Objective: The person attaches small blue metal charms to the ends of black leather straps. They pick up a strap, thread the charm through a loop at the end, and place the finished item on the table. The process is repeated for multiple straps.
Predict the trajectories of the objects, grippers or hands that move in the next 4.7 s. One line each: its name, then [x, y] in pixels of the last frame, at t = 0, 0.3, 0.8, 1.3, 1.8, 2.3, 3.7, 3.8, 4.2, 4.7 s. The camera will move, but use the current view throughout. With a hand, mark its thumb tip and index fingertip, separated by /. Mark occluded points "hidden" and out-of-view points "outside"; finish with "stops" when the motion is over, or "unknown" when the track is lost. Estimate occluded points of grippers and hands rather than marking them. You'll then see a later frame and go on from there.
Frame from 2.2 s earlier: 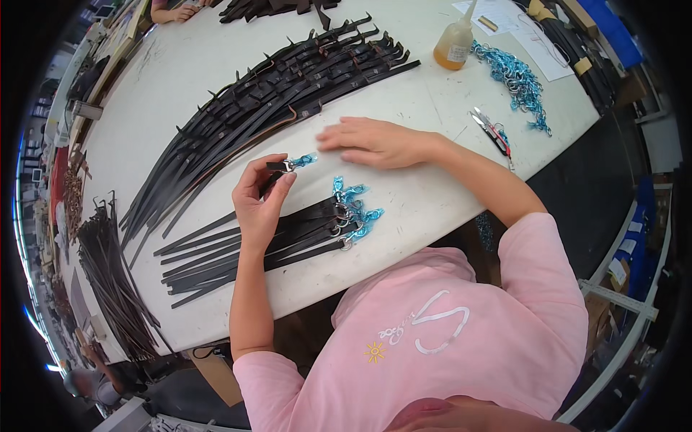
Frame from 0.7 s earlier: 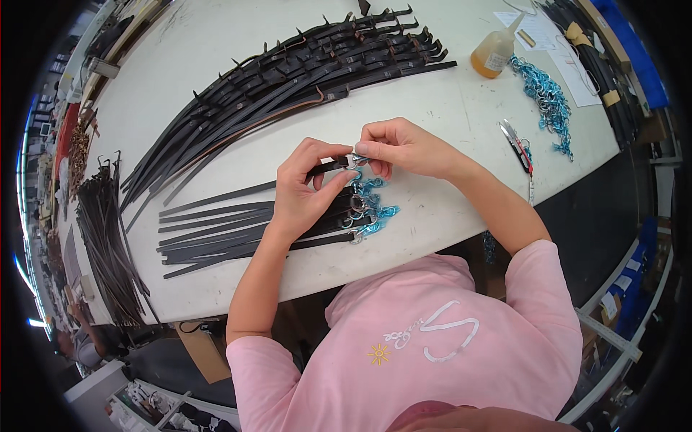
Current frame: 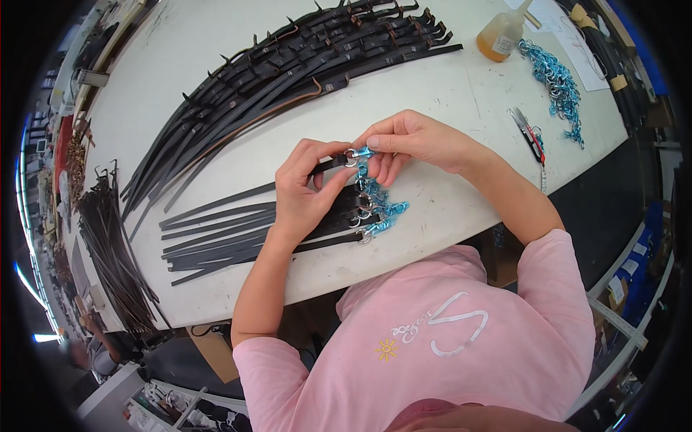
left hand: [349, 170]/[347, 147] [369, 189]/[366, 164] [368, 186]/[355, 149] [341, 163]/[344, 148] [349, 162]/[347, 150] [348, 155]/[350, 151] [348, 164]/[349, 157] [346, 163]/[349, 156] [343, 159]/[348, 155] [342, 159]/[345, 153]
right hand: [368, 142]/[355, 153] [367, 182]/[362, 180] [367, 170]/[369, 174] [361, 151]/[362, 159] [360, 150]/[362, 156] stops

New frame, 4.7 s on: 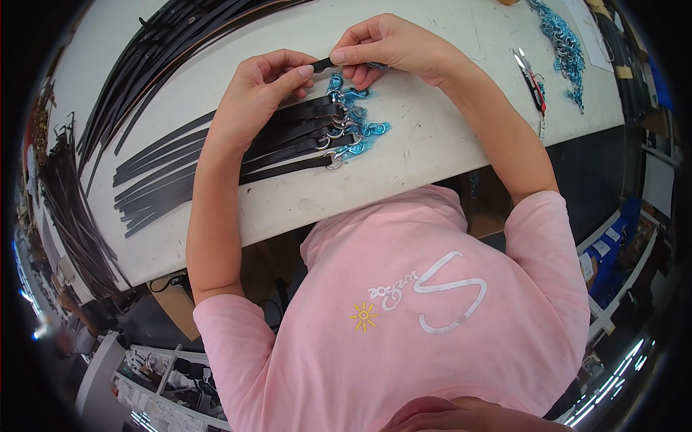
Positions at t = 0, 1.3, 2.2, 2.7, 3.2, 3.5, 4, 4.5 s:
black leather strap with blue metal clasp: [211, 117] [214, 115] [221, 109] [213, 115] [227, 105] stops
left hand: [312, 71]/[316, 67] [314, 69]/[317, 68] [327, 76]/[324, 79] [322, 71]/[325, 76] [326, 74]/[323, 75] [320, 76]/[318, 56] stops

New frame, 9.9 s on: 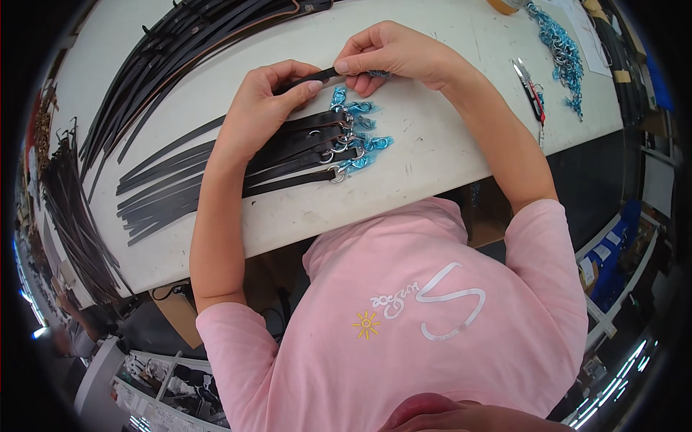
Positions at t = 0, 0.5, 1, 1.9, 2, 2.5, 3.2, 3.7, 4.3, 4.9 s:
black leather strap with blue metal clasp: [220, 121] [216, 122] [221, 120] [232, 105] [229, 105] [225, 106] [230, 108] [232, 116] [233, 121] [231, 122]
left hand: [320, 85]/[319, 78] [317, 84]/[318, 77] [320, 84]/[318, 75] [326, 77]/[320, 62] [325, 76]/[319, 62] [329, 88]/[327, 73] [332, 95]/[332, 82] [319, 77]/[324, 81] [323, 82]/[323, 92] [318, 82]/[320, 91]
right hand: [335, 68]/[340, 74] [336, 64]/[339, 73] [331, 68]/[336, 73] [337, 64]/[337, 70] [338, 63]/[337, 69] [355, 73]/[344, 73] [337, 87]/[343, 95] [346, 78]/[354, 84] [352, 86]/[358, 87] [344, 78]/[352, 92]

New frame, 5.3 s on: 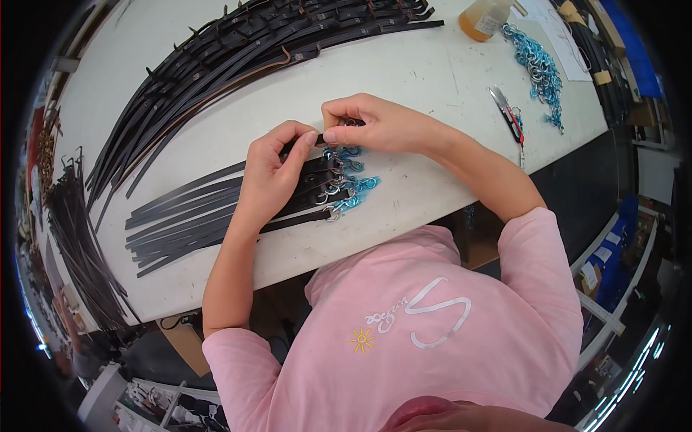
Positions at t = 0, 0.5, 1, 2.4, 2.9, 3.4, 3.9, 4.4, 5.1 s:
left hand: [312, 136]/[315, 140] [310, 130]/[312, 139] [309, 129]/[312, 137] [306, 127]/[307, 133] [319, 137]/[318, 125] [313, 136]/[314, 122] [317, 134]/[316, 120] [320, 136]/[317, 123] [314, 132]/[318, 130]
right hand: [327, 140]/[342, 142] [321, 126]/[338, 137] [329, 130]/[336, 131] [321, 128]/[328, 128] [336, 124]/[328, 118] [336, 123]/[327, 116] [339, 122]/[331, 117] [337, 124]/[334, 124] [336, 126]/[342, 131]

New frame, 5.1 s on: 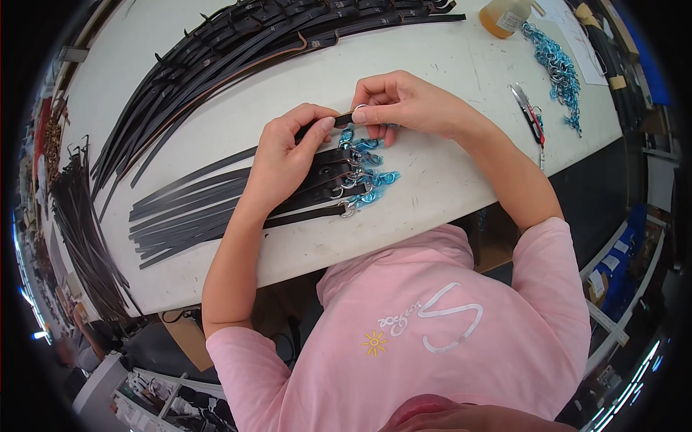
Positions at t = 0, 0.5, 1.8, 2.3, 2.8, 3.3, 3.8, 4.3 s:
black leather strap with blue metal clasp: [250, 152] [250, 155] [252, 150] [249, 154] [244, 156] [235, 158] [241, 162] [243, 159]
left hand: [330, 123]/[334, 122] [335, 122]/[333, 126] [338, 123]/[336, 126] [335, 128]/[334, 122] [326, 125]/[328, 127] [316, 122]/[317, 131] [326, 121]/[328, 131] [325, 121]/[325, 129]
right hand: [354, 118]/[360, 123] [351, 117]/[359, 122] [350, 120]/[359, 122] [350, 118]/[357, 122] [350, 117]/[356, 122] [347, 113]/[353, 121] [335, 118]/[348, 131] [346, 118]/[351, 125]

